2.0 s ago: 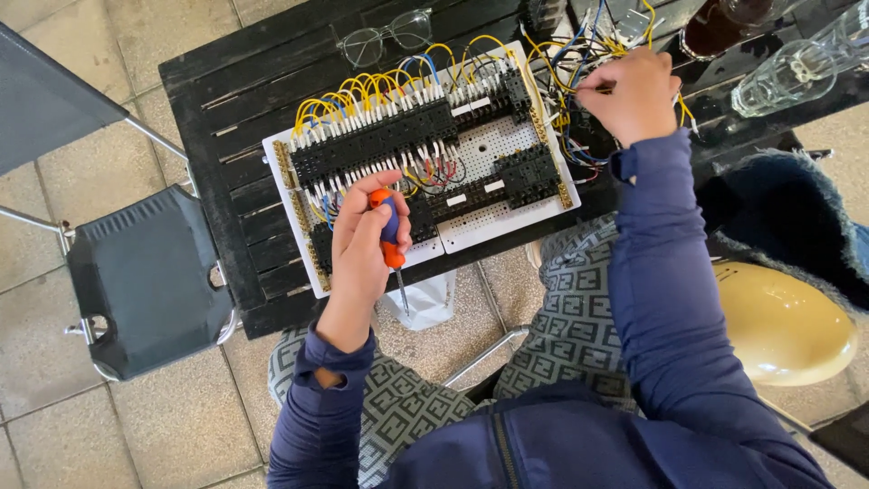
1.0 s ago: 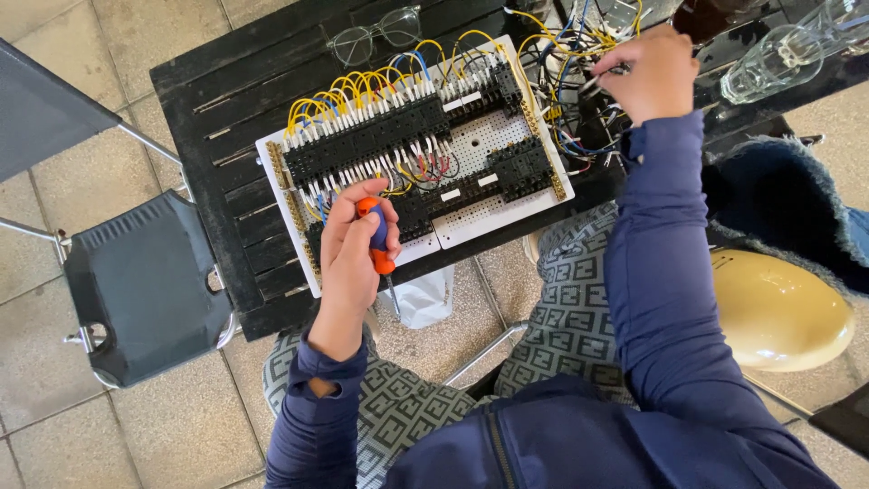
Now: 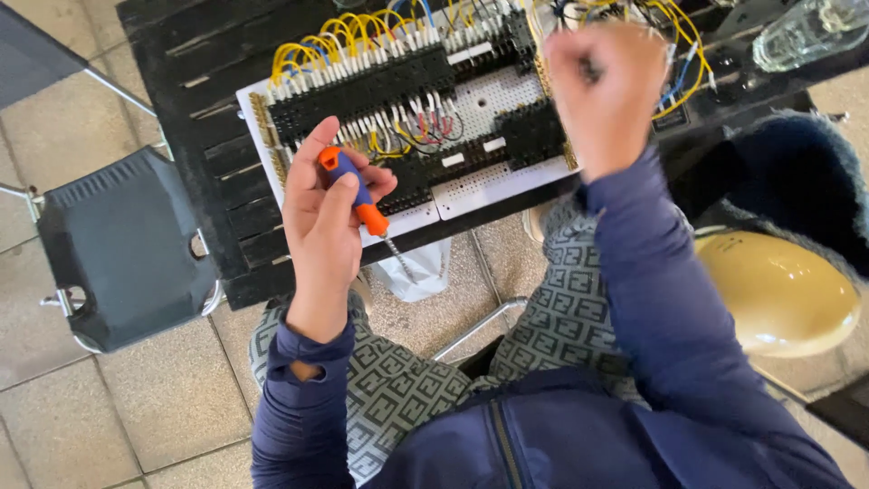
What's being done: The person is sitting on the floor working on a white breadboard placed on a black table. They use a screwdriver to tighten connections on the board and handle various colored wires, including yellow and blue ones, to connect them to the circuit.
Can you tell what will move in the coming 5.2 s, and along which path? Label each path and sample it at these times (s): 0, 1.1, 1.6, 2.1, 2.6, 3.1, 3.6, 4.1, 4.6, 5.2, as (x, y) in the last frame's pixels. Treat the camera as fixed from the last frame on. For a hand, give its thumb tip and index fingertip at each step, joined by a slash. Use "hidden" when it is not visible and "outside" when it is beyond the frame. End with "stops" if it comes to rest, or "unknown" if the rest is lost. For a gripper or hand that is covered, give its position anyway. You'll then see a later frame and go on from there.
orange and blue screwdriver: (368, 215) (389, 51) (417, 34) (443, 35) (440, 26) (431, 10) (435, 34) (431, 25) (431, 30) (424, 30)
short black wire with white ends: (587, 65) (454, 98) (456, 76) (462, 93) (466, 100) (460, 86) (464, 99) (465, 101) (458, 100) (458, 105)
left hand: (346, 174)/(332, 124) (374, 48)/(359, 4) (415, 31)/outside (472, 26)/(445, 6) (464, 22)/outside (442, 7)/outside (472, 30)/outside (431, 44)/outside (451, 19)/outside (436, 28)/outside
right hand: (558, 24)/(550, 53) (457, 106)/(467, 135) (458, 106)/(471, 128) (458, 107)/(468, 130) (463, 110)/(471, 136) (460, 107)/(471, 135) stops

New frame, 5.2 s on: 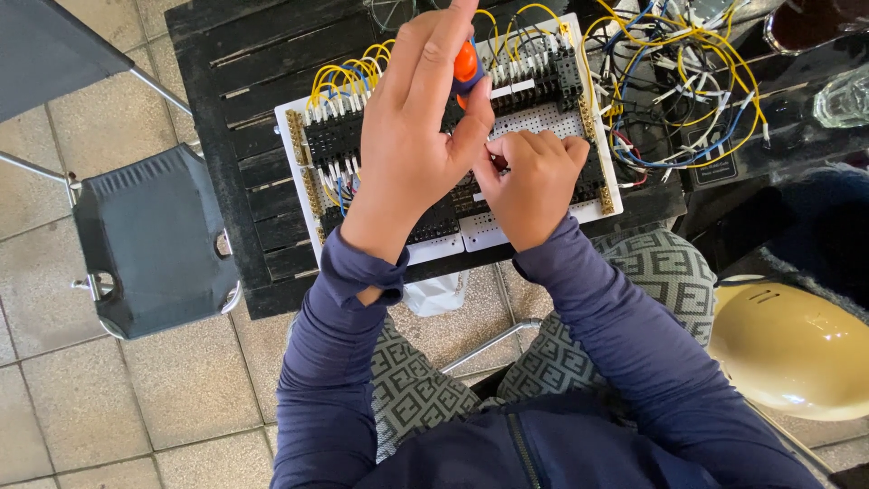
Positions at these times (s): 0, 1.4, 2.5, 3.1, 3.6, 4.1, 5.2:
orange and blue screwdriver: (467, 82) (479, 81) (520, 78) (532, 78) (551, 47) hidden hidden
short black wire with white ends: (494, 159) (512, 165) (521, 150) (521, 148) hidden hidden hidden
left hand: (478, 77)/outside (474, 75)/(492, 10) (514, 85)/(531, 38) (522, 86)/(544, 35) (558, 49)/(570, 22) (538, 59)/outside (549, 62)/outside
right hand: (490, 144)/(499, 166) (561, 101)/(569, 97) (532, 115)/(533, 132) (528, 112)/(528, 129) (521, 113)/(532, 137) (523, 111)/(531, 137) (539, 129)/(537, 142)

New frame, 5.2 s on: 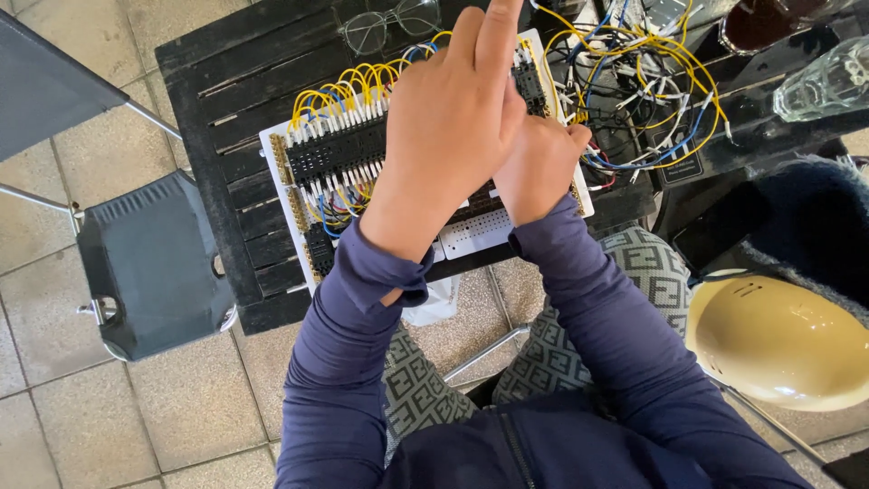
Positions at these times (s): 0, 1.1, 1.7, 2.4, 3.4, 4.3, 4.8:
orange and blue screwdriver: hidden hidden hidden (498, 75) (441, 82) (479, 84) (488, 81)
left hand: (503, 81)/outside (484, 96)/outside (490, 96)/(514, 1) (495, 91)/outside (439, 87)/outside (475, 94)/(509, 4) (480, 99)/(519, 4)
right hand: (510, 140)/(508, 153) (492, 146)/(488, 157) (493, 148)/(486, 154) (471, 134)/(484, 112) (481, 166)/(487, 153) (503, 144)/(505, 154) (501, 142)/(509, 158)

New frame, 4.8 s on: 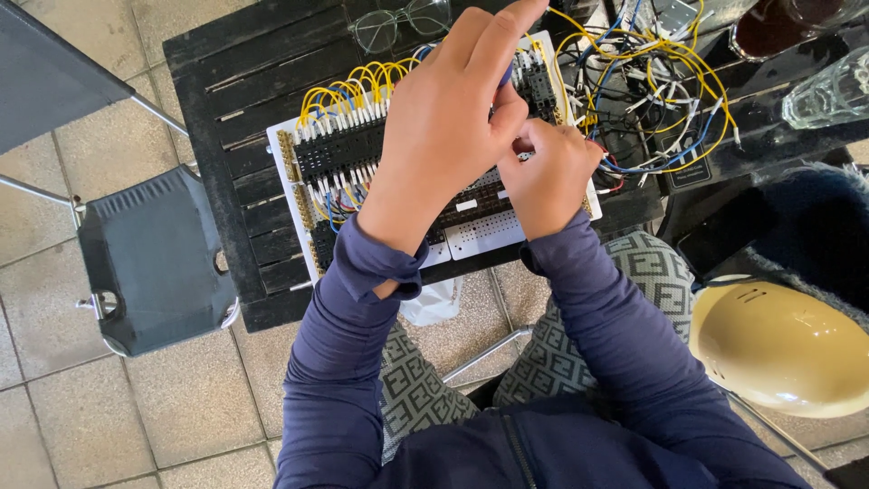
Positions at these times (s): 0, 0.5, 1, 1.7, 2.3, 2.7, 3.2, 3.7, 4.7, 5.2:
orange and blue screwdriver: (504, 79) (502, 79) (504, 79) (507, 83) (507, 81) (504, 79) (505, 79) (492, 77) (489, 78) (497, 61)
left hand: (494, 97)/(538, 2) (489, 93)/(532, 4) (492, 91)/(538, 1) (494, 91)/(540, 6) (494, 93)/(537, 7) (490, 95)/(536, 4) (489, 96)/(537, 5) (486, 86)/outside (481, 87)/outside (526, 66)/(513, 23)
right hand: (511, 142)/(519, 158) (498, 154)/(521, 168) (508, 142)/(520, 157) (509, 127)/(517, 151) (512, 132)/(524, 153) (509, 136)/(526, 153) (511, 125)/(528, 150) (505, 130)/(514, 142) (501, 128)/(509, 138) (496, 125)/(506, 140)

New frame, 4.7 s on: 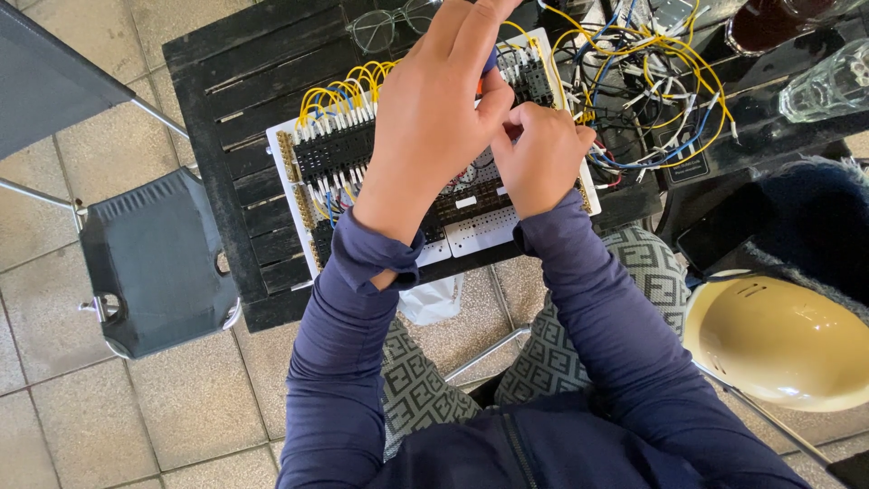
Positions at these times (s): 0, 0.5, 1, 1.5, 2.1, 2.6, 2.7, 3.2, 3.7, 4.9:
orange and blue screwdriver: (486, 73) (494, 56) (493, 54) (497, 57) (504, 61) (524, 73) (499, 112) (339, 275) (335, 321) (336, 254)
tangled bunch of colored wires: (642, 91) (642, 91) (642, 91) (642, 91) (642, 91) (634, 80) (622, 77) (636, 82) (687, 107) (625, 86)
short black wire with white ends: (483, 166) (482, 165) (482, 163) (490, 152) (497, 147) stops
left hand: (479, 83)/outside (522, 60)/(509, 18) (515, 52)/(515, 11) (500, 41)/outside (504, 59)/outside (489, 62)/outside (479, 117)/(469, 93) (283, 300)/(245, 274) (273, 342)/(239, 319) (292, 226)/(282, 187)
right hand: (499, 125)/(508, 135) (494, 122)/(505, 137) (496, 128)/(501, 136) (515, 105)/(518, 106) (555, 52)/(546, 56) (667, 45)/(662, 17) (662, 41)/(653, 13) (661, 29)/(664, 24) (848, 15)/outside (641, 35)/(612, 27)

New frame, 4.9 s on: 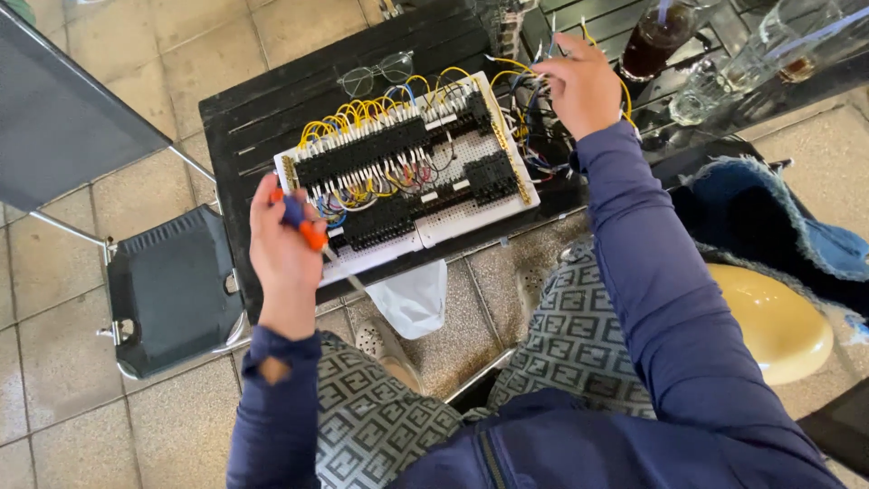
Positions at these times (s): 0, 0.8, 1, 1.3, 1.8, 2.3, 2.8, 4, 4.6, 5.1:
orange and blue screwdriver: (314, 235) (344, 104) (363, 91) (382, 80) (418, 83) (418, 62) (404, 75) (405, 77) (406, 86) (408, 78)
tangled bunch of colored wires: (546, 106) (549, 94) (536, 90) stops
short black wire with white ends: hidden (522, 73) (522, 58) (555, 41) (463, 130) (456, 148) stops
left hand: (278, 207)/(272, 177) (316, 93)/(293, 76) (348, 85)/(326, 65) (377, 73)/(366, 49) (415, 86)/(434, 54) (410, 78)/(420, 16) (420, 73)/(409, 39) (424, 81)/(408, 31) (431, 82)/(412, 49) (425, 80)/(405, 34)
right hand: (558, 72)/(537, 66) (521, 96)/(517, 91) (536, 40)/(527, 37) (567, 20)/(555, 32) (450, 123)/(448, 121) (444, 138)/(443, 142) (438, 139)/(440, 141) (443, 141)/(440, 133) (441, 145)/(445, 136) (441, 137)/(446, 132)

